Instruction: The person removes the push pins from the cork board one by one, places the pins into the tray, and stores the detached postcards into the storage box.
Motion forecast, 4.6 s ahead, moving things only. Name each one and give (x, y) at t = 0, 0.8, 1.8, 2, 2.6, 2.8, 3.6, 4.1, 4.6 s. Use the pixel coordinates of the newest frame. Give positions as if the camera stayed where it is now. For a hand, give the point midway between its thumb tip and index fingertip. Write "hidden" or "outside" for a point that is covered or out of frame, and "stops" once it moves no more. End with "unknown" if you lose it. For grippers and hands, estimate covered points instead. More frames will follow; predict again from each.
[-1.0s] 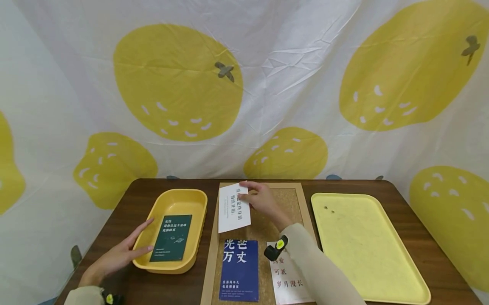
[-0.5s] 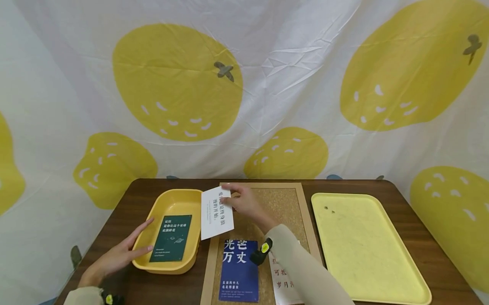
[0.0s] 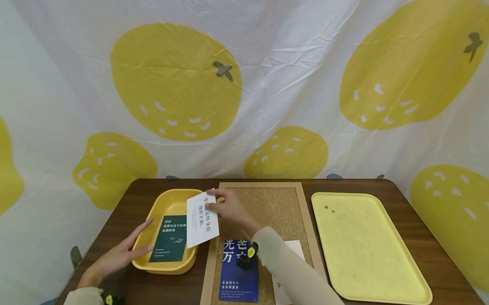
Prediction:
white postcard with dark green text: (202, 219) (183, 230) (176, 231) (178, 232) (177, 234) (177, 233) (176, 235) (172, 238) (172, 239)
right hand: (211, 197) (194, 206) (190, 209) stops

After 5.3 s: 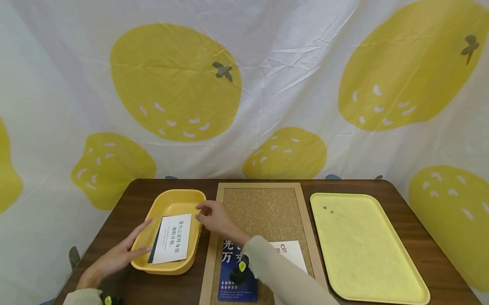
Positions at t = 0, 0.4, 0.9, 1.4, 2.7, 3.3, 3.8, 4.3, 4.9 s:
right hand: (201, 210) (213, 211) (229, 220) (239, 233) (242, 240) stops

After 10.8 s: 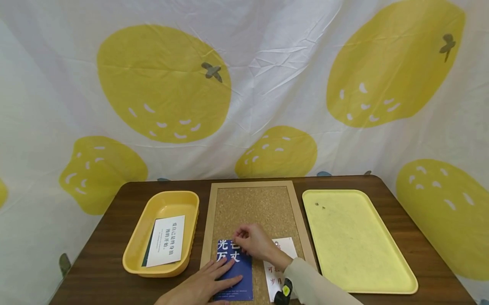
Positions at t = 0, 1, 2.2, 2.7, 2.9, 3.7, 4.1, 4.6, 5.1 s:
small metal push pin: (235, 237) (250, 222) (303, 214) (316, 213) (318, 213) stops
right hand: (237, 235) (254, 218) (304, 209) (316, 208) (318, 208) stops

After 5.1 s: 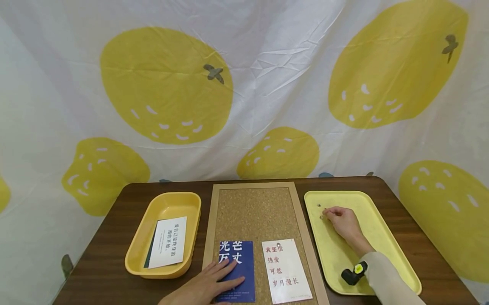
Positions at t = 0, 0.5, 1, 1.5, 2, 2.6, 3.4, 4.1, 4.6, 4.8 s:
right hand: (323, 209) (318, 207) (296, 211) (267, 227) (254, 239) (255, 236) (253, 238) (251, 239) stops

